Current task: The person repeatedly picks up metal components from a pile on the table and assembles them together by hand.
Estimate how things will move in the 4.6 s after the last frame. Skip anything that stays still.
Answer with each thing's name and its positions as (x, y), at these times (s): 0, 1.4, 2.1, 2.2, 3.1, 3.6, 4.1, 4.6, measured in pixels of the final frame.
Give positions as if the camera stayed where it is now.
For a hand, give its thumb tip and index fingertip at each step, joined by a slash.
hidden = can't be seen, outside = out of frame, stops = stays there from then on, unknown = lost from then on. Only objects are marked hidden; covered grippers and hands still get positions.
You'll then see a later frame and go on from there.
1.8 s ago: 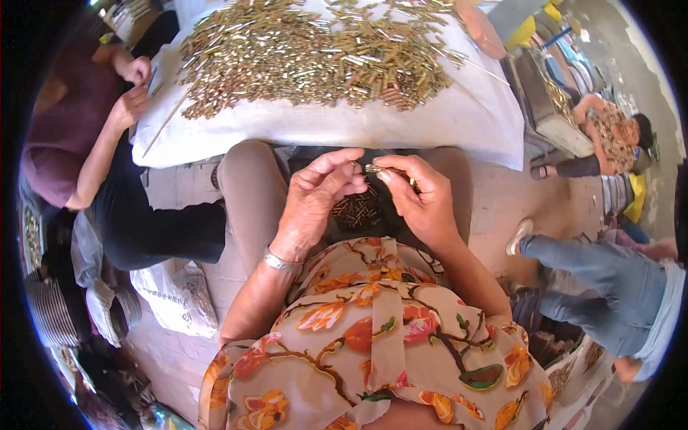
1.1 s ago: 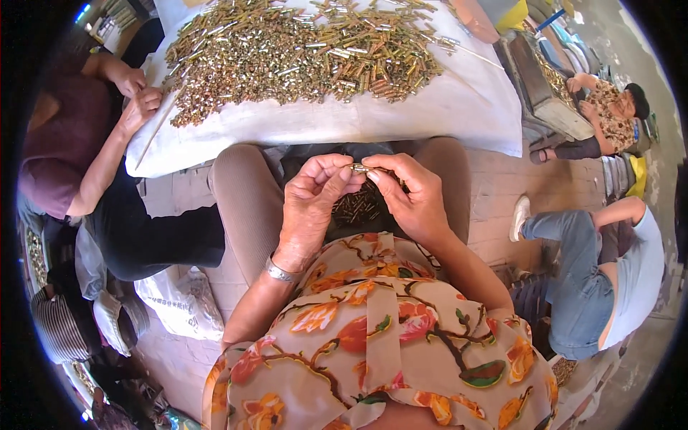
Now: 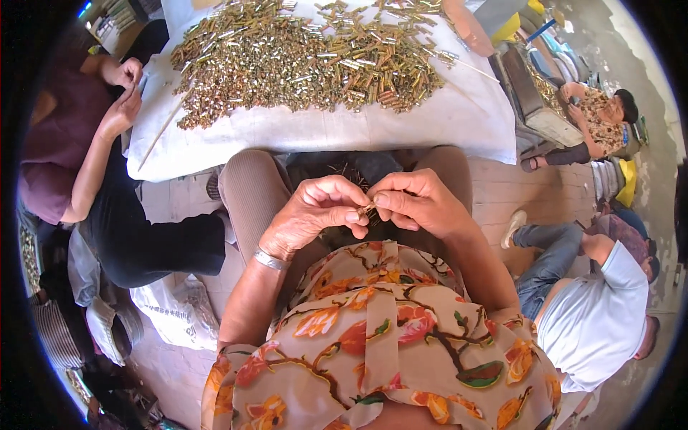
brass metal tube: hidden hidden hidden (359, 95) (365, 159) (365, 166) (371, 210) (368, 170)
small brass fitting: hidden hidden hidden hidden (355, 160) (356, 167) (366, 214) (362, 171)
left hand: (357, 212)/(361, 203) (316, 121)/(306, 104) (324, 119)/(323, 112) (324, 119)/(324, 113) (348, 165)/(342, 147) (348, 175)/(342, 156) (363, 220)/(370, 203) (351, 169)/(360, 164)
right hand: (380, 198)/(370, 206) (385, 135)/(383, 126) (364, 103)/(364, 94) (369, 113)/(369, 104) (381, 166)/(369, 151) (384, 166)/(372, 155) (386, 204)/(376, 210) (381, 169)/(369, 161)

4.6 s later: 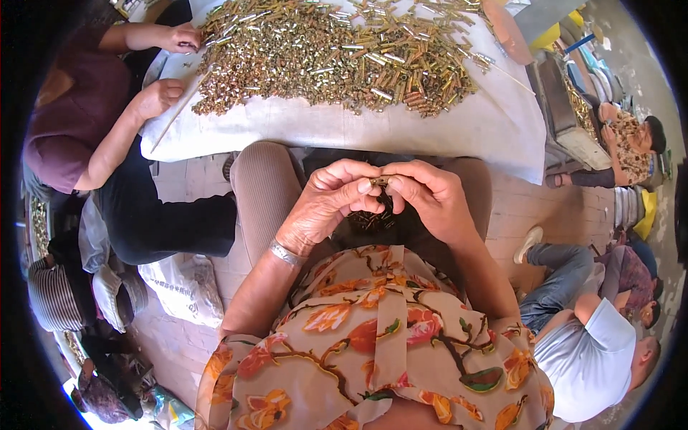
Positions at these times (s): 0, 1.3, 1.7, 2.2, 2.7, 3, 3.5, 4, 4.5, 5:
brass metal tube: (382, 181) (369, 179) (383, 164) hidden hidden hidden hidden hidden hidden hidden
small brass fitting: (375, 182) (364, 179) (381, 163) hidden hidden hidden hidden hidden hidden hidden
brass metal tube: hidden hidden hidden (378, 94) (398, 138) (396, 167) (384, 180) (379, 184) (386, 216) hidden
small brass fitting: hidden hidden hidden hidden (371, 133) (379, 167) (373, 178) (370, 184) (382, 220) hidden
left hand: (363, 178)/(374, 174) (348, 173)/(360, 171) (352, 156)/(368, 149) (361, 118)/(358, 113) (366, 135)/(367, 129) (368, 172)/(375, 159) (366, 185)/(365, 167) (365, 193)/(364, 176) (375, 217)/(383, 202) (376, 114)/(379, 109)
right hand: (395, 182)/(383, 171) (385, 172)/(368, 181) (398, 154)/(382, 161) (382, 98)/(388, 93) (405, 144)/(397, 139) (406, 173)/(401, 162) (398, 186)/(392, 172) (396, 188)/(392, 176) (399, 205)/(385, 210) (408, 104)/(397, 95)

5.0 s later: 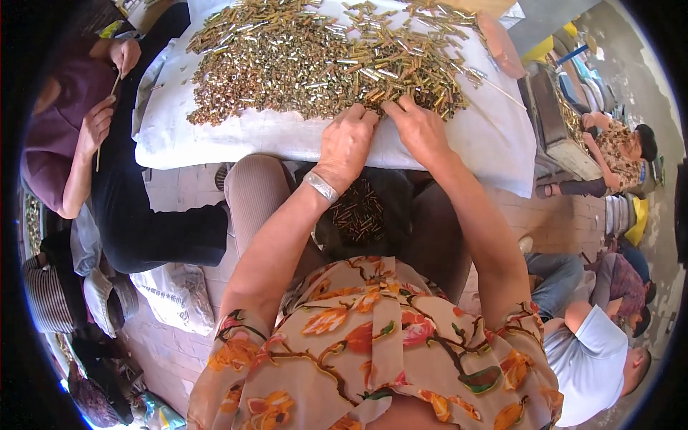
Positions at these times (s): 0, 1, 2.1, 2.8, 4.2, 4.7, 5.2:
brass metal tube: hidden (377, 186) (406, 199) hidden hidden hidden hidden
small brass fitting: hidden (365, 184) (405, 201) hidden hidden hidden hidden
brass metal tube: hidden hidden hidden (404, 124) (384, 187) (383, 209) (425, 178)
small brass fitting: hidden hidden hidden hidden (373, 187) (378, 212) hidden
left hand: (370, 128)/(373, 123) (357, 187)/(361, 177) (367, 177)/(370, 167) (362, 126)/(368, 119) (359, 190)/(371, 182) (367, 208)/(374, 199) (388, 165)/(389, 159)
right hand: (401, 119)/(391, 110) (390, 191)/(386, 178) (406, 166)/(395, 184) (401, 130)/(406, 120) (397, 192)/(400, 182) (397, 200)/(389, 199) (422, 148)/(415, 154)

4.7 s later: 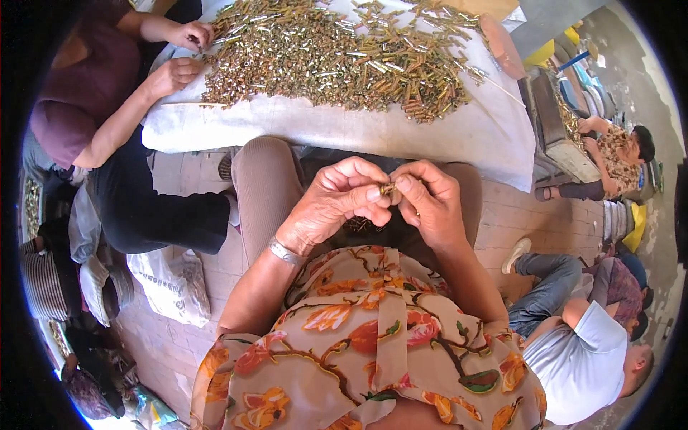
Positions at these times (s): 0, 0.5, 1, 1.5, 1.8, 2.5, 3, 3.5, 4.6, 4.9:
brass metal tube: (389, 188) (428, 164) hidden hidden hidden hidden hidden hidden hidden hidden
brass metal tube: hidden hidden hidden (404, 147) (400, 161) (388, 192) (382, 185) hidden hidden hidden
small brass fitting: hidden hidden hidden (381, 153) (385, 164) (383, 195) (376, 184) hidden hidden hidden
left hand: (373, 185)/(380, 178) (393, 151)/(393, 146) (395, 124)/(399, 116) (372, 152)/(378, 148) (373, 168)/(377, 161) (374, 193)/(380, 184) (367, 179)/(375, 170) (369, 148)/(368, 141) (362, 120)/(370, 110) (373, 137)/(377, 132)
right hand: (403, 179)/(395, 178) (426, 135)/(419, 142) (409, 100)/(415, 95) (404, 152)/(407, 137) (404, 167)/(406, 154) (401, 186)/(390, 184) (393, 175)/(381, 183) (392, 171)/(388, 167) (424, 128)/(417, 122) (420, 145)/(415, 140)

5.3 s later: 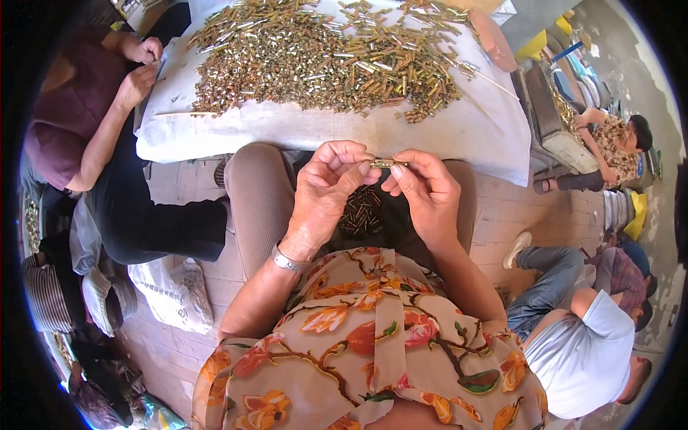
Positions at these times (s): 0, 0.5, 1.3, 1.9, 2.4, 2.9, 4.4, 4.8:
left hand: (364, 165)/(362, 150) (369, 179)/(371, 166) (370, 117)/(363, 108) (352, 141)/(355, 133) (357, 173)/(357, 155) (362, 179)/(361, 161) (370, 106)/(369, 102) (370, 105)/(370, 103)
right hand: (398, 172)/(397, 158) (403, 173)/(397, 162) (397, 104)/(399, 102) (389, 111)/(387, 101) (392, 166)/(394, 153) (393, 175)/(394, 165) (402, 108)/(403, 103) (411, 129)/(407, 123)

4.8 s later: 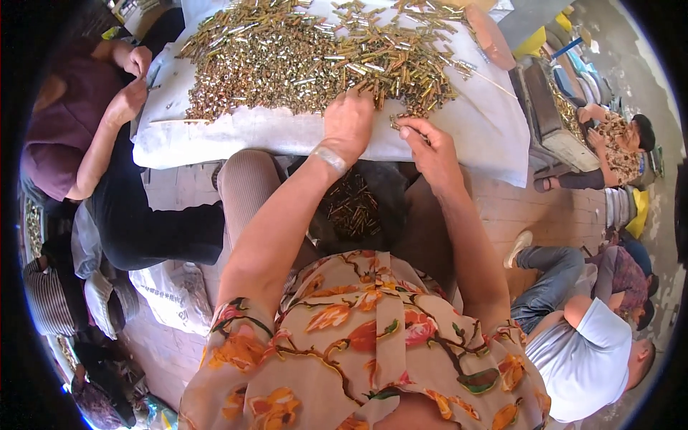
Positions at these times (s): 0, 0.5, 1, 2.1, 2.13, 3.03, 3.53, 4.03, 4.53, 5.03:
brass metal tube: (397, 127) (371, 170) (367, 176) hidden hidden hidden hidden hidden hidden hidden
brass metal tube: hidden hidden hidden hidden hidden (388, 171) (377, 184) (377, 204) (389, 172) hidden
small brass fitting: hidden hidden hidden hidden hidden (364, 176) (366, 184) (372, 207) (386, 175) hidden
left hand: (363, 108)/(363, 106) (353, 172)/(350, 156) (353, 184)/(348, 162) (328, 115)/(321, 109) (328, 116)/(322, 110) (351, 178)/(361, 170) (353, 188)/(364, 181) (360, 205)/(367, 192) (366, 163)/(368, 159) (342, 117)/(343, 111)
right hand: (404, 132)/(400, 126) (382, 176)/(379, 165) (379, 180)/(375, 169) (386, 97)/(394, 102) (384, 98)/(393, 102) (390, 173)/(393, 163) (388, 188)/(390, 176) (388, 193)/(380, 192) (392, 149)/(385, 160) (371, 89)/(381, 90)

